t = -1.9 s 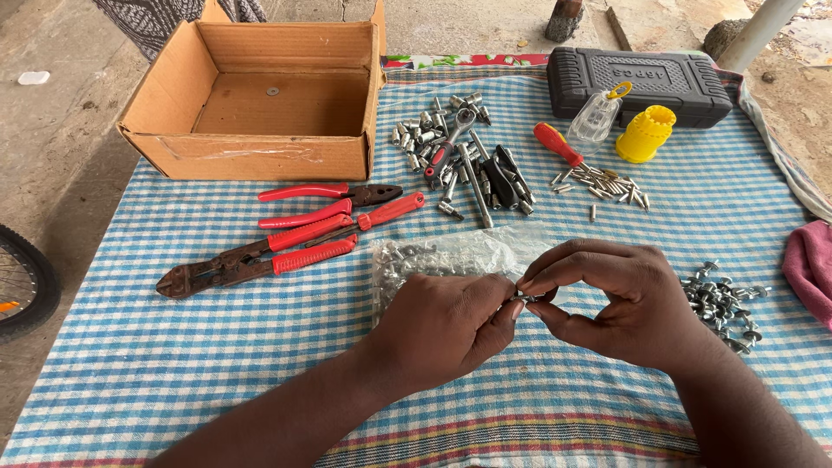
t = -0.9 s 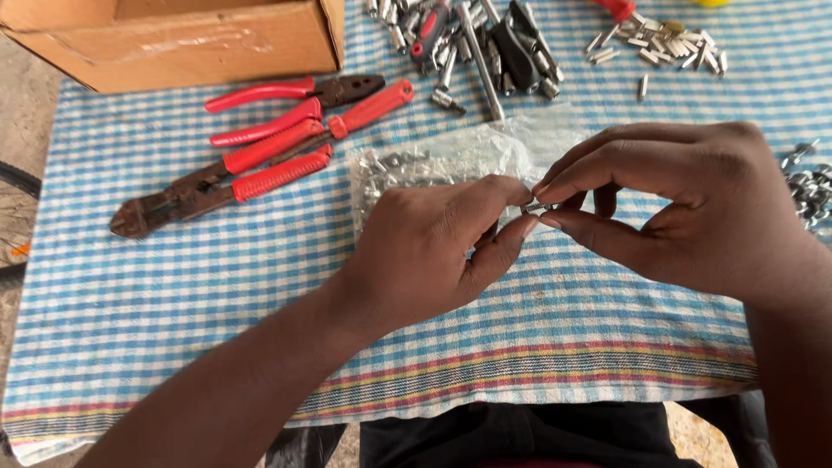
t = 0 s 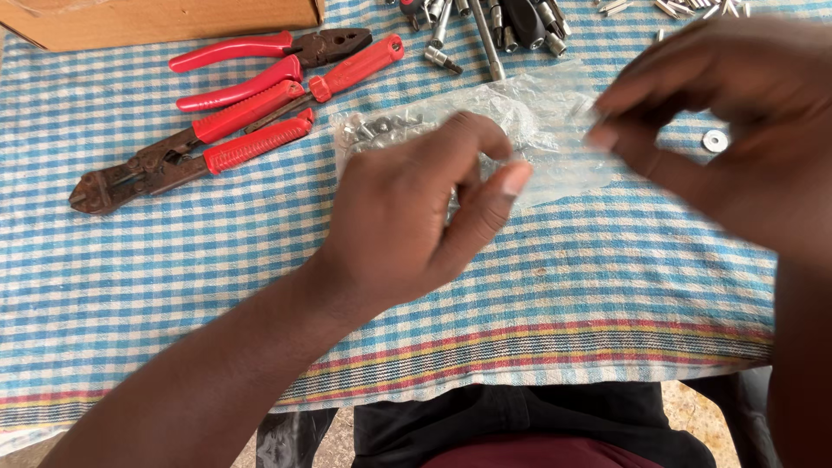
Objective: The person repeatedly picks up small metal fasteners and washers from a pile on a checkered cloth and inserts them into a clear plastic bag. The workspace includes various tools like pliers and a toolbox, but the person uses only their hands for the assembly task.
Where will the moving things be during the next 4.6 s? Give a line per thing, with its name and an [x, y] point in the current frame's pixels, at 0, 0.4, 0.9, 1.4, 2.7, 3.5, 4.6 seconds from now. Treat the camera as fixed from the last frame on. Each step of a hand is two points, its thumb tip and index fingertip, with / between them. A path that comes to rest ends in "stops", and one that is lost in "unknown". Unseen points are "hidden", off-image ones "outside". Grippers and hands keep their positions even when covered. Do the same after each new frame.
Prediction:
small metal screw with washer: hidden hidden hidden [755, 81] [538, 182] [546, 187] hidden
left hand: [522, 177]/[501, 168] [517, 164]/[492, 168] [521, 173]/[492, 175] [533, 182]/[505, 176] [546, 219]/[526, 178] [542, 209]/[523, 203] [502, 176]/[484, 168]
right hand: [599, 130]/[614, 104] [632, 133]/[627, 105] [739, 120]/[758, 100] [740, 62]/[741, 71] [575, 184]/[579, 172] [573, 191]/[578, 175] [790, 64]/[828, 60]

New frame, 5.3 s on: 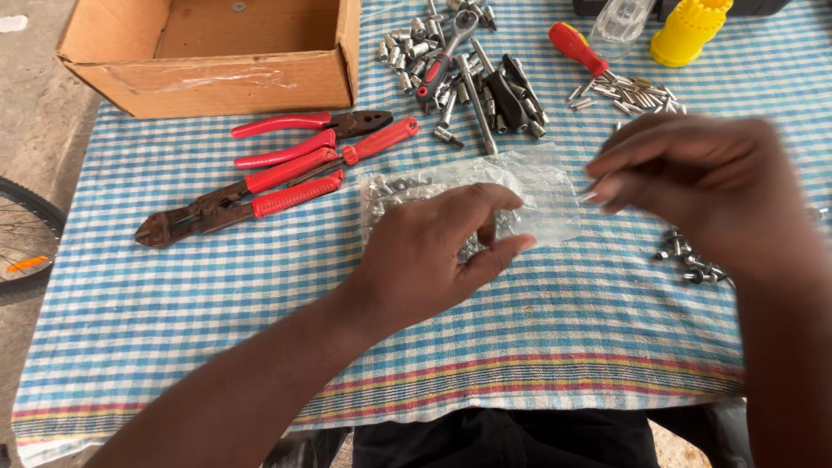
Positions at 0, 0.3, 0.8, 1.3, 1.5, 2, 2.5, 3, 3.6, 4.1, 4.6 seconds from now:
small metal screw with washer: [589, 195] [539, 225] [532, 240] [613, 138] [589, 166] hidden hidden hidden hidden hidden hidden
small metal screw with washer: hidden hidden hidden hidden hidden hidden hidden [584, 194] [536, 237] [525, 244] [601, 173]
left hand: [527, 246]/[511, 207] [532, 255]/[522, 219] [528, 252]/[513, 247] [511, 231]/[495, 218] [508, 227]/[489, 218] [505, 228]/[486, 211] [504, 232]/[488, 219] [517, 239]/[502, 202] [529, 261]/[521, 233] [523, 258]/[516, 238] [505, 230]/[488, 217]
right hand: [605, 185]/[599, 171] [558, 228]/[547, 213] [546, 252]/[542, 231] [615, 148]/[625, 133] [590, 177]/[591, 154] [656, 199]/[701, 191] [704, 212]/[737, 204] [614, 199]/[598, 183] [566, 248]/[551, 229] [546, 261]/[541, 239] [607, 184]/[616, 166]

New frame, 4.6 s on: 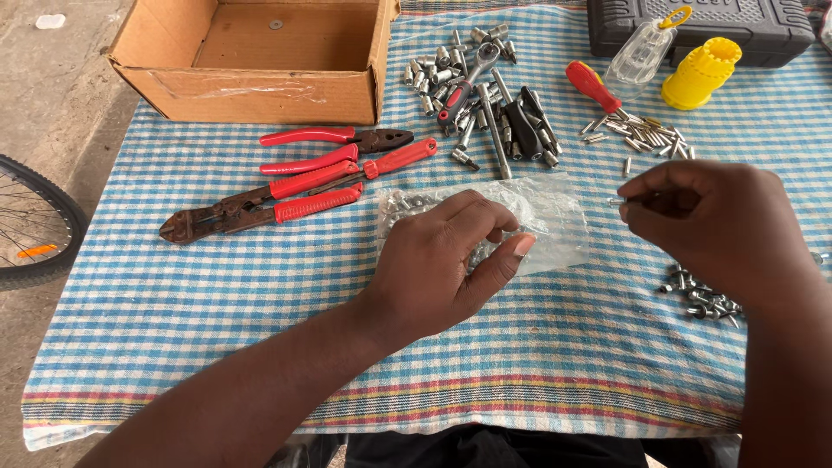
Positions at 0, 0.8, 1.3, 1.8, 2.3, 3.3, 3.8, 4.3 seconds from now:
small metal screw with washer: hidden hidden hidden [718, 230] [623, 209] [542, 237] [600, 176] hidden
left hand: [527, 249]/[508, 236] [521, 253]/[509, 240] [531, 259]/[516, 242] [526, 257]/[512, 247] [534, 264]/[523, 244] [537, 256]/[524, 235] [516, 225]/[494, 209] [511, 214]/[490, 195]
right hand: [622, 211]/[631, 194] [789, 219]/[803, 193] [739, 285]/[735, 234] [716, 245]/[702, 223] [642, 213]/[611, 196] [560, 254]/[550, 226] [596, 195]/[591, 168] [620, 161]/[628, 146]

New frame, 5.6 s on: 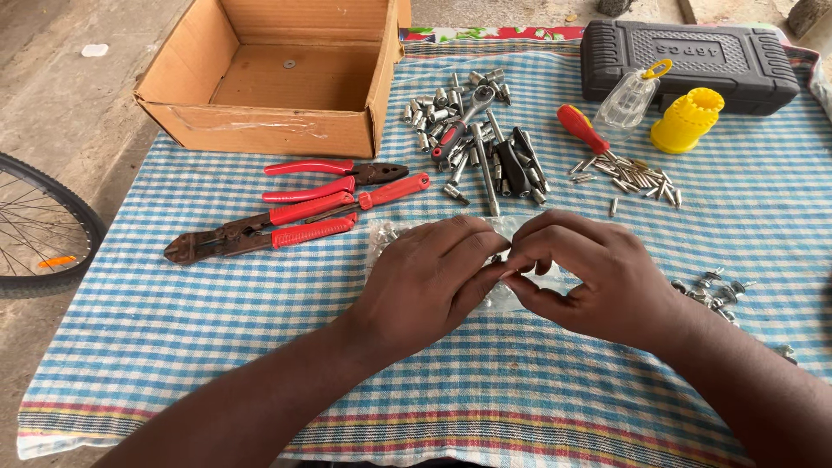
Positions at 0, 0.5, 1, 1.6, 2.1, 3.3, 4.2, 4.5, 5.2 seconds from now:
small metal screw with washer: [499, 261] [505, 268] [515, 277] [548, 245] hidden hidden hidden hidden hidden
small metal screw with washer: hidden hidden hidden hidden hidden [560, 266] [531, 273] [625, 264] hidden
left hand: [507, 276]/[500, 242] [502, 281]/[495, 256] [507, 284]/[500, 263] [500, 273]/[487, 238] [502, 272]/[489, 235] [535, 314]/[515, 251] [517, 293]/[495, 283] [493, 266]/[477, 256] [504, 282]/[485, 264]
right hand: [506, 284]/[512, 262] [514, 285]/[519, 259] [517, 296]/[532, 260] [556, 253]/[563, 238] [670, 299]/[669, 291] [588, 272]/[570, 253] [552, 290]/[541, 264] [625, 268]/[629, 254] [669, 302]/[662, 286]

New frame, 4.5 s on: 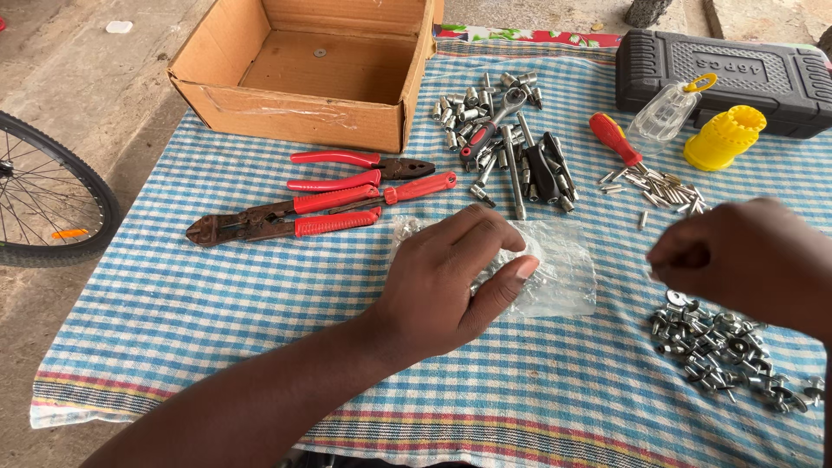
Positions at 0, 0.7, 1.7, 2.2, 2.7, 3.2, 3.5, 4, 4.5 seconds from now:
small metal screw with washer: hidden [688, 302] [564, 299] [591, 251] [591, 264] hidden hidden hidden hidden
small metal screw with washer: hidden hidden hidden hidden hidden hidden [657, 310] [665, 318] [591, 302]
left hand: [534, 267]/[517, 255] [542, 283]/[522, 264] [557, 318]/[552, 289] [540, 296]/[520, 285] [540, 292]/[522, 279] [544, 302]/[523, 282] [546, 306]/[525, 282] [544, 309]/[524, 284] [562, 330]/[565, 276]
right hand: [655, 278]/[659, 265] [696, 316]/[689, 299] [579, 312]/[568, 291] [604, 265]/[605, 247] [606, 253]/[600, 243] [677, 325]/[686, 314] [665, 312]/[681, 306] [669, 323]/[666, 312] [623, 319]/[597, 297]

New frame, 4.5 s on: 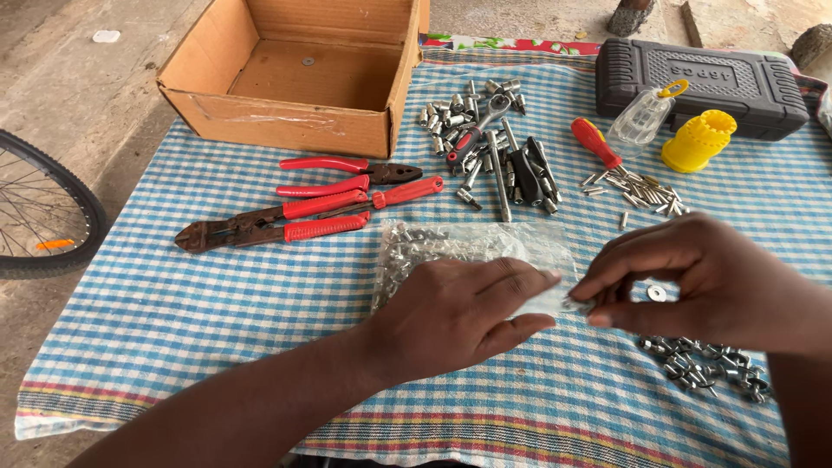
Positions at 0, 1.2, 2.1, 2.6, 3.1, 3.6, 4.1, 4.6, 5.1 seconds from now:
small metal screw with washer: hidden hidden [556, 306] [537, 298] [542, 301] [534, 304] [535, 300] [535, 306] [527, 303]
left hand: [548, 333]/[549, 280] [524, 288]/[511, 260] [548, 337]/[541, 291] [523, 309]/[524, 286] [536, 315]/[520, 295] [531, 312]/[507, 306] [527, 317]/[513, 309] [524, 313]/[500, 319] [523, 309]/[505, 313]
right hand: [607, 322]/[582, 300] [621, 271]/[637, 257] [592, 306]/[578, 293] [563, 321]/[547, 290] [549, 328]/[554, 299] [540, 333]/[543, 301] [544, 326]/[546, 295] [537, 330]/[537, 297] [531, 321]/[541, 299]

